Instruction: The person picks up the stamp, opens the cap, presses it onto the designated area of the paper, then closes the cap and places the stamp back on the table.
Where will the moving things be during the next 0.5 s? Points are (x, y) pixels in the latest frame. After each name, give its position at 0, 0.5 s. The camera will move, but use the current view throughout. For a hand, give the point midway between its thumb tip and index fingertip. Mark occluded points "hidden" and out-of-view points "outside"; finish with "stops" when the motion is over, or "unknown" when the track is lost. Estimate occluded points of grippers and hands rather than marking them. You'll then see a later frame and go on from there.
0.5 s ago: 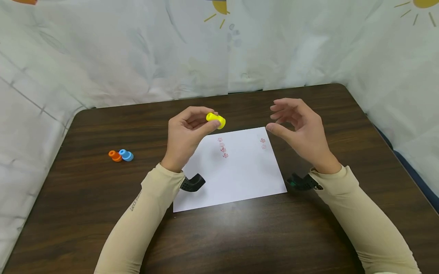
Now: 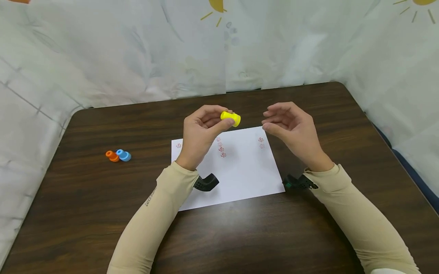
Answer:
yellow stamp: (228, 117) (250, 115)
yellow stamp cap: (237, 120) (259, 117)
left hand: (223, 115) (245, 112)

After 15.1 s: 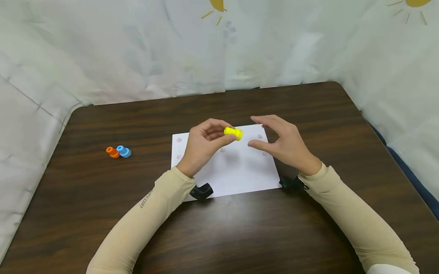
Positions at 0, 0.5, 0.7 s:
yellow stamp: (232, 132) (210, 135) (198, 137)
yellow stamp cap: (240, 135) (218, 138) (205, 139)
left hand: (226, 132) (203, 135) (191, 137)
right hand: (245, 133) (252, 135) (255, 139)

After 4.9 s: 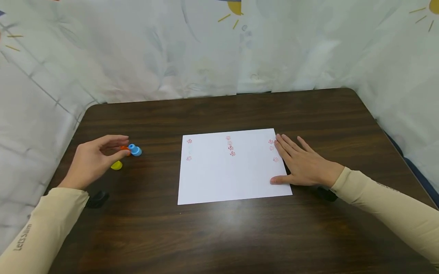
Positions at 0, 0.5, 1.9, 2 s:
blue stamp: (135, 150) (135, 150) (147, 152) (147, 152)
left hand: (117, 147) (122, 146) (137, 151) (138, 151)

